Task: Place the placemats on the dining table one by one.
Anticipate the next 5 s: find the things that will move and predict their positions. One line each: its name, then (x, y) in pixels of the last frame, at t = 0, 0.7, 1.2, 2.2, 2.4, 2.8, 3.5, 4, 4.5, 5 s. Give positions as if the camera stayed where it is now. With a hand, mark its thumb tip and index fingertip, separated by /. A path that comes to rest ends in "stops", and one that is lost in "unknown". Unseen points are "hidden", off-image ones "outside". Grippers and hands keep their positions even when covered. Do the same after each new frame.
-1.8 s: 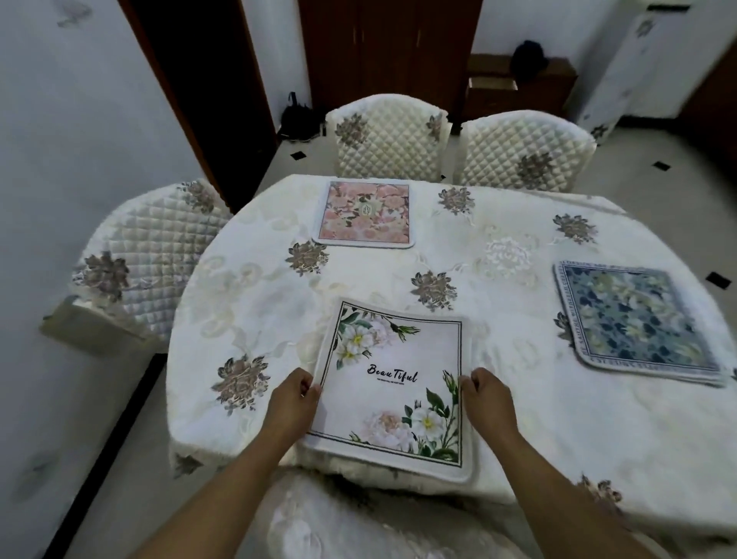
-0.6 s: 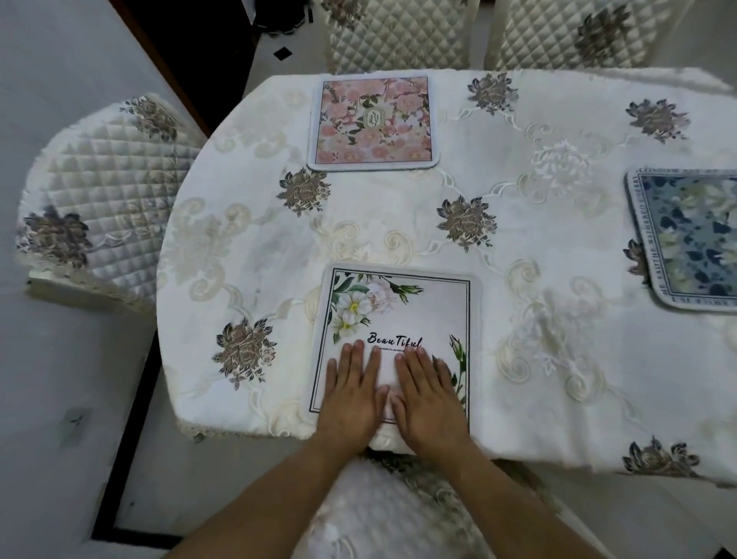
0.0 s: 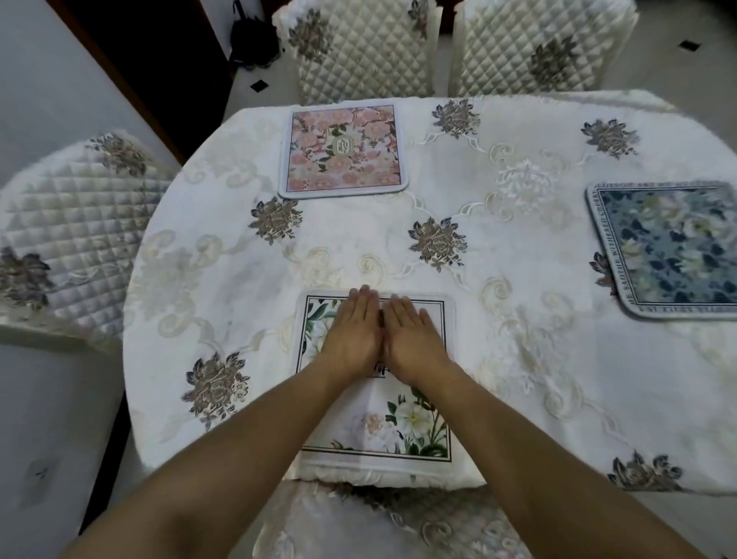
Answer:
blue floral placemat: (679, 247) (679, 247) (679, 247) (679, 247) (679, 247) (679, 247) (679, 247) (679, 247) (682, 245) (696, 243)
left hand: (381, 328)/(369, 292) (320, 357)/(301, 332) (318, 456)/(290, 402) (685, 431)/(636, 406) (722, 422)/(670, 393) outside outside outside outside outside
right hand: (383, 335)/(390, 298) (437, 340)/(444, 306) (448, 479)/(451, 431) outside outside outside outside outside (730, 178)/(714, 176) outside/(736, 173)

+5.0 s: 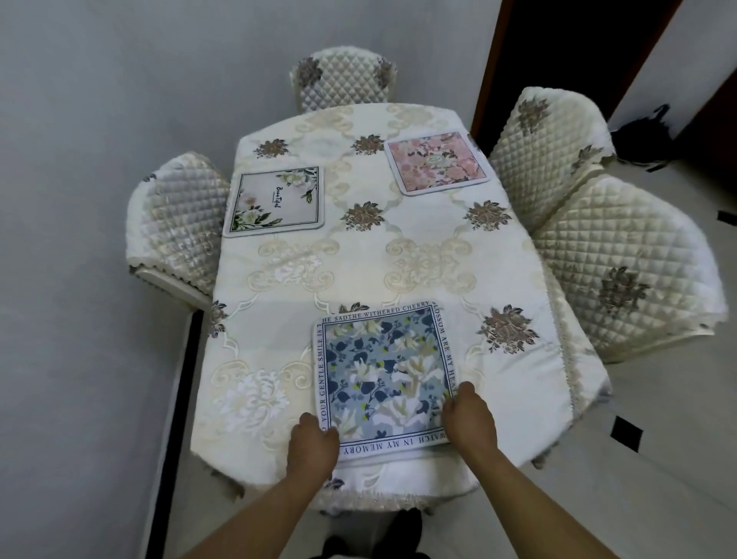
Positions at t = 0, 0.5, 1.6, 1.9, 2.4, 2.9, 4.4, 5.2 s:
blue floral placemat: (385, 378) (420, 382) (720, 267) (711, 216) (607, 198) (549, 217) (481, 249) (479, 257)
left hand: (330, 429)/(320, 431) (340, 413)/(341, 412) (647, 295)/(642, 308) (654, 243)/(653, 253) (630, 249)/(651, 256) (594, 258)/(610, 259) (525, 256)/(503, 265) (455, 258)/(429, 263)
right hand: (453, 398)/(458, 400) (507, 421)/(514, 435) outside outside (658, 171)/(657, 175) (571, 178)/(571, 180) (522, 248)/(498, 250) (454, 251)/(429, 254)

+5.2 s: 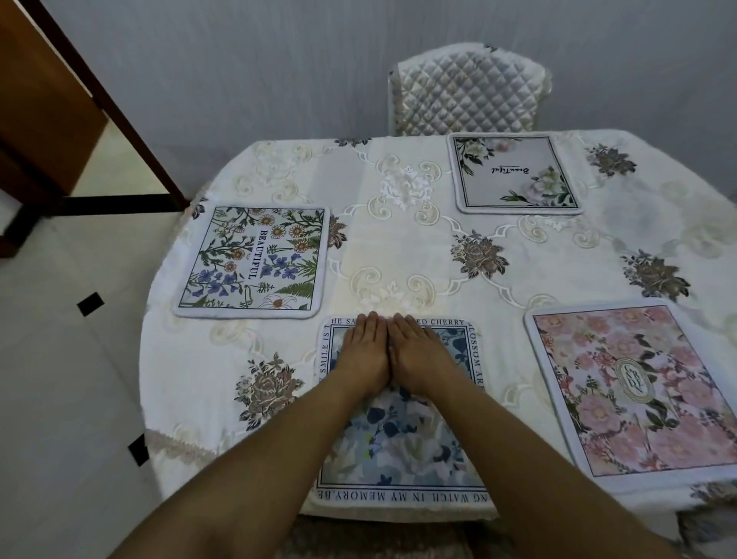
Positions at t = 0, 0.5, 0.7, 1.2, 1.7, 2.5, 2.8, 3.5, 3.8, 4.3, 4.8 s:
blue floral placemat: (402, 408) (402, 405) (402, 406) (401, 408) (372, 385) stops
wildflower placemat with BEAUTIFUL in capitals: (258, 258) (258, 258) (258, 258) (258, 258) (258, 258) (258, 258) (258, 258) (258, 258) (258, 258) (258, 258) (237, 244)
left hand: (388, 354)/(379, 314) (354, 350)/(343, 315) (352, 354)/(337, 320) (342, 450)/(321, 408) (270, 482)/(266, 431) outside outside outside outside (47, 156)/(72, 148) (193, 187)/(208, 182)
right hand: (389, 345)/(392, 315) (451, 350)/(456, 318) (447, 355)/(458, 324) (452, 458)/(467, 428) (412, 463)/(416, 439) outside outside outside outside (93, 196)/(98, 204) (191, 265)/(196, 276)

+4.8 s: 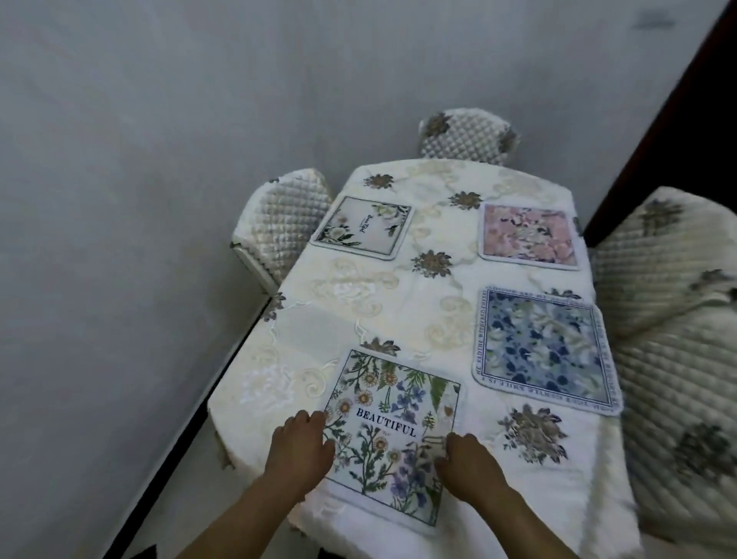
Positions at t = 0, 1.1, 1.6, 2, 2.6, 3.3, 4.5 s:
wildflower placemat with BEAUTIFUL in capitals: (386, 429) (412, 415) (551, 466) outside outside outside outside
left hand: (335, 437)/(322, 427) (329, 392)/(328, 401) (450, 431)/(442, 445) outside outside outside outside
right hand: (432, 458)/(444, 456) (479, 466)/(474, 482) outside outside unknown

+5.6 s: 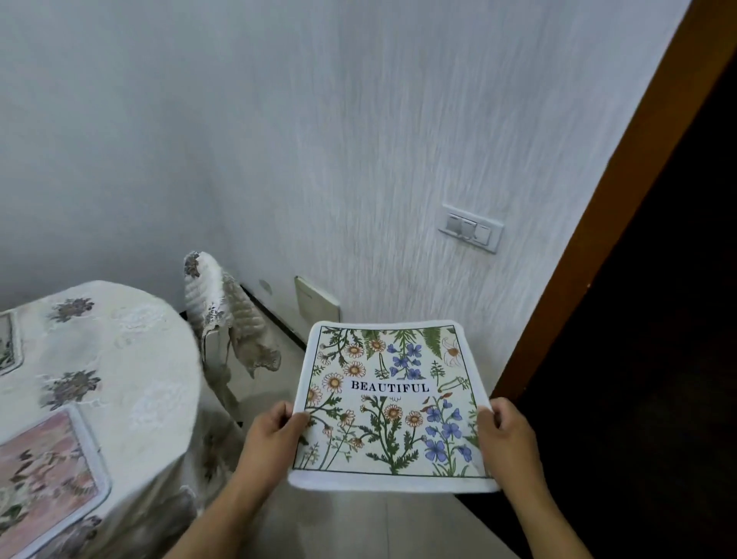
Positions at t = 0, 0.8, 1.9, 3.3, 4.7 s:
wildflower placemat with BEAUTIFUL in capitals: (390, 399) (240, 250) (106, 246) (96, 301) (96, 295)
left hand: (304, 417)/(303, 431) (198, 305)/(206, 309) (131, 307)/(140, 303) (149, 323)/(130, 339) (122, 340)/(102, 364)
right hand: (484, 410)/(480, 425) (283, 244)/(285, 252) (111, 264)/(121, 258) (142, 314)/(118, 321) (102, 308)/(82, 316)

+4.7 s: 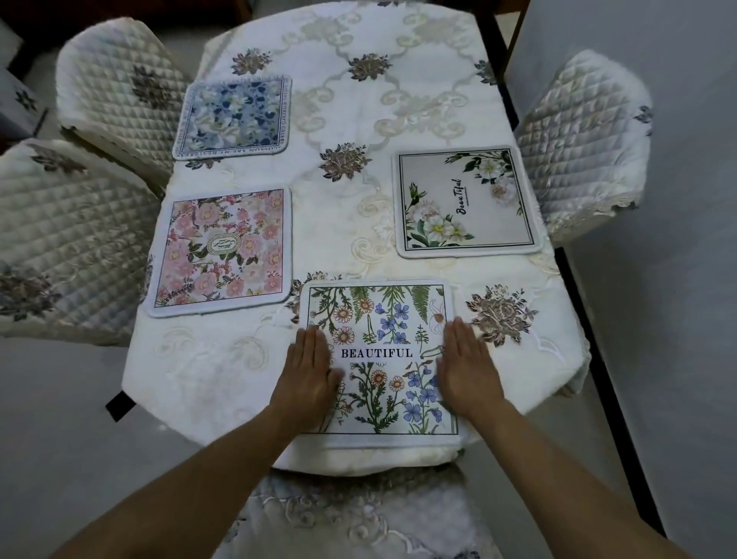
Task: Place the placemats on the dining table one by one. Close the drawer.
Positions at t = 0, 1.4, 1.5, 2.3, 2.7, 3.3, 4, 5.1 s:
wildflower placemat with BEAUTIFUL in capitals: (378, 358) (124, 526) (124, 526) hidden hidden hidden hidden hidden
left hand: (338, 368)/(315, 336) outside outside outside outside outside outside outside
right hand: (442, 357)/(453, 328) (14, 482)/(43, 475) outside outside outside outside outside outside

